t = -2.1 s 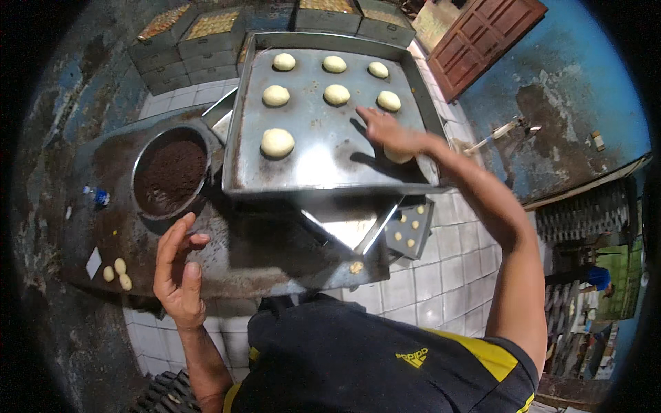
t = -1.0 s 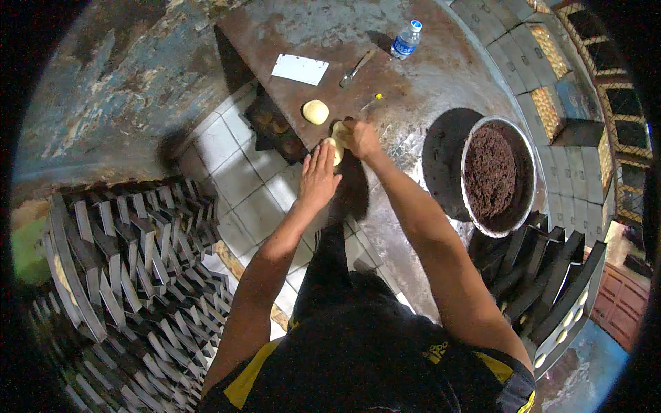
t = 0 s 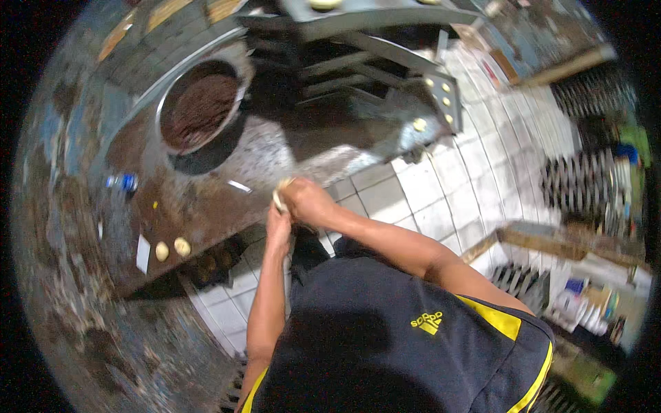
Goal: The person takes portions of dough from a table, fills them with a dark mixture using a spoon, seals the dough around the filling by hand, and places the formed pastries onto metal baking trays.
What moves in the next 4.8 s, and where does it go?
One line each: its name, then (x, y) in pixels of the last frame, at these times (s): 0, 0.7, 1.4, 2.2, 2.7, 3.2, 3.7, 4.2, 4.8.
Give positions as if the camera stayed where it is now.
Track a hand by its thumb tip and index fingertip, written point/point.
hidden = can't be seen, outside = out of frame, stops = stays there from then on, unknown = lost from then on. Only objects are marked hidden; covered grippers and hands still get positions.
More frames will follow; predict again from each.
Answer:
dough ball: (281, 195) (405, 123) (433, 132) (252, 228) (186, 188) (182, 156) (219, 228) (168, 178) (164, 169)
metal spoon: (239, 186) hidden hidden (222, 185) (205, 175) (209, 185) (213, 178) (216, 123) (177, 132)
left hand: (287, 198)/(286, 193) (414, 127)/(415, 122) (437, 137)/(432, 131) (262, 230)/(248, 216) (199, 191)/(194, 179) (171, 155)/(189, 150) (231, 225)/(218, 212) (181, 178)/(160, 165) (177, 165)/(164, 161)
right hand: (286, 196)/(285, 188) (419, 130)/(422, 124) (440, 150)/(448, 129) (248, 206)/(247, 202) (223, 173)/(215, 170) (190, 163)/(190, 159) (229, 191)/(233, 188) (233, 126)/(234, 125) (198, 131)/(199, 136)

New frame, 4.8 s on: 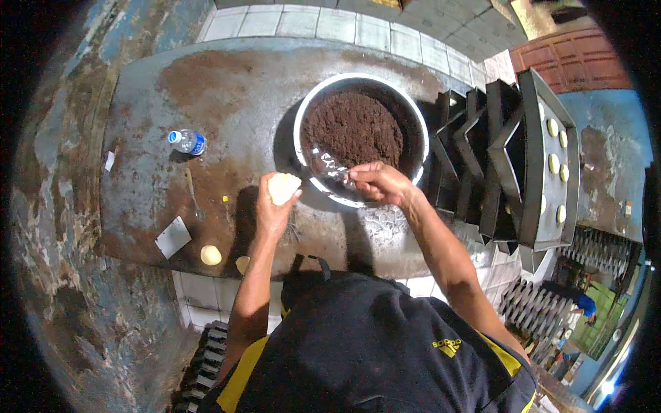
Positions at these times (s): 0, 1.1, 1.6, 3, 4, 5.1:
dough ball: (283, 188) (278, 209) (302, 196) (452, 274) hidden (515, 166)
metal spoon: (343, 173) (347, 182) (350, 237) (420, 312) stops
left hand: (301, 191)/(282, 173) (293, 218)/(279, 202) (311, 212)/(298, 195) (490, 315)/(494, 287) (494, 243)/(502, 223) (498, 191)/(494, 168)
right hand: (353, 176)/(348, 181) (361, 184)/(356, 185) (353, 239)/(352, 224) (495, 325)/(505, 314) (533, 208)/(534, 183) (546, 209)/(542, 198)

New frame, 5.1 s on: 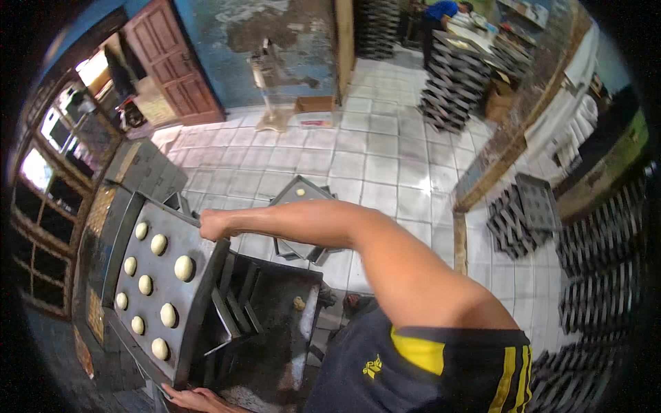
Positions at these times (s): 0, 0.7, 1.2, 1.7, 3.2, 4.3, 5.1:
filled dough bun: (184, 267) (350, 177) (322, 214) (313, 222) (307, 258) stops
dough ball: (168, 315) (318, 183) (300, 219) (297, 226) (282, 310) stops
metal baking tray: (155, 287) (316, 167) (303, 204) (298, 209) (296, 235) stops
dough ball: hidden (185, 249) (185, 249) (185, 249) (275, 358) outside outside
left hand: (166, 384)/(158, 377) (178, 359)/(162, 365) (179, 391)/(163, 396) (180, 349)/(156, 354) (250, 380)/(246, 364) outside outside
right hand: (211, 236)/(209, 234) (382, 185)/(378, 173) (341, 218)/(342, 209) (328, 210)/(327, 213) (268, 370)/(258, 361) outside outside

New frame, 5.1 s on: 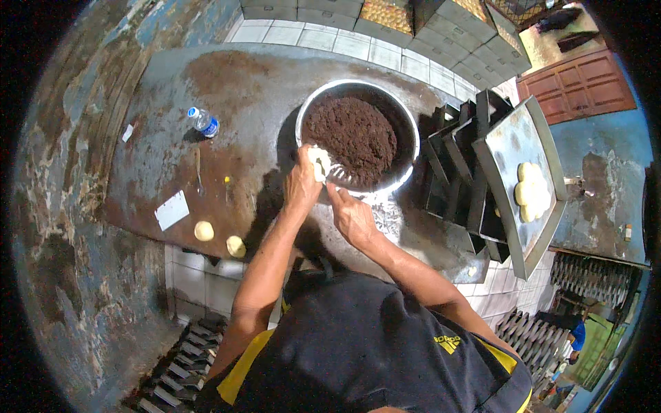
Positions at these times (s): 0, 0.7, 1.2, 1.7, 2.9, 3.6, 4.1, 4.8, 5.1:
metal spoon: (324, 176) (385, 244) stops
dough ball: (318, 163) (371, 235) (424, 281) (416, 283) (528, 222) (531, 163) (529, 131) stops
dough ball: (543, 198) (543, 198) (543, 198) (543, 198) (543, 198) (543, 198) (553, 211) (481, 305) (377, 291)
left hand: (319, 167)/(310, 149) (396, 259)/(388, 246) (443, 306)/(457, 269) (444, 289)/(437, 290) (544, 259)/(544, 212) (476, 177)/(473, 139) (513, 242)/(523, 229) (491, 292)/(480, 284) (386, 291)/(382, 278)
right hand: (339, 210)/(332, 182) (407, 262)/(419, 241) (441, 300)/(441, 290) (472, 270)/(469, 268) (550, 220)/(537, 216) (518, 111)/(516, 102) (553, 209)/(550, 205) (485, 305)/(485, 291) (387, 297)/(385, 291)

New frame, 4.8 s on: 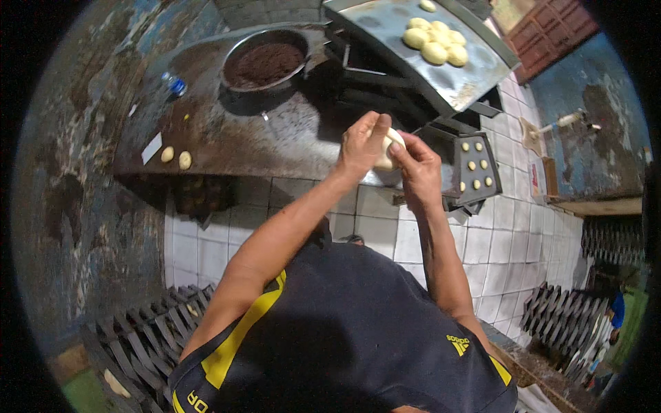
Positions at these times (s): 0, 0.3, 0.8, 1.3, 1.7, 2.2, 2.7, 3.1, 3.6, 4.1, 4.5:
metal spoon: (268, 124) (268, 124) (263, 132) (285, 95) (282, 102) (259, 93) (272, 115) (283, 133) stops
dough ball: (388, 149) (281, 172) (206, 127) (210, 93) (208, 101) (247, 84) (270, 119) (323, 143) (357, 179) (370, 159) (398, 117)
left hand: (385, 117)/(387, 131) (296, 177)/(297, 168) (219, 132)/(211, 117) (221, 95)/(213, 84) (219, 103)/(212, 93) (252, 86)/(243, 74) (283, 125)/(278, 112) (342, 140)/(344, 135) (359, 184)/(363, 180) (371, 134)/(390, 151) (404, 91)/(421, 92)
right hand: (393, 145)/(392, 132) (286, 172)/(283, 165) (274, 136)/(276, 132) (282, 89)/(288, 92) (278, 94)/(284, 96) (256, 98)/(251, 91) (278, 122)/(277, 99) (340, 148)/(358, 139) (368, 179)/(366, 175) (399, 172)/(410, 159) (407, 103)/(390, 107)

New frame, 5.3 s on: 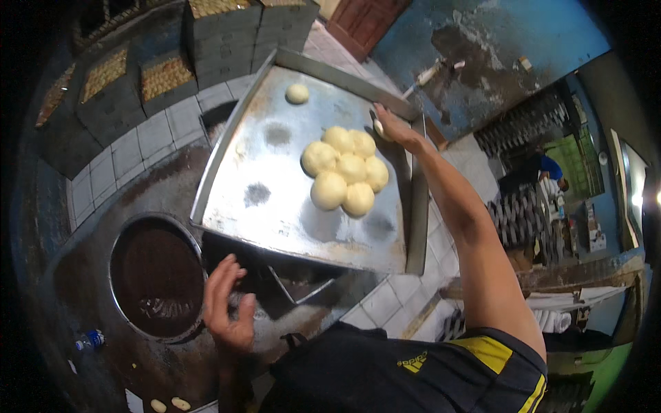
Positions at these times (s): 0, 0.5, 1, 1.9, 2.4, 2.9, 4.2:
metal spoon: (232, 327) (232, 327) (232, 327) (206, 331) (180, 301) (174, 340) (274, 368)
dough ball: (360, 144) (449, 125) (384, 342) (178, 383) (151, 356) (166, 331) (355, 347)
left hand: (248, 296)/(237, 268) (324, 305)/(330, 286) (370, 326)/(361, 325) (199, 377)/(166, 370) (164, 352)/(143, 345) (171, 327)/(153, 321) (357, 344)/(352, 319)
right hand: (382, 108)/(380, 105) (441, 109)/(437, 100) (373, 334)/(365, 319) (222, 333)/(221, 328) (185, 294)/(189, 295) (200, 342)/(191, 338) (355, 344)/(352, 333)

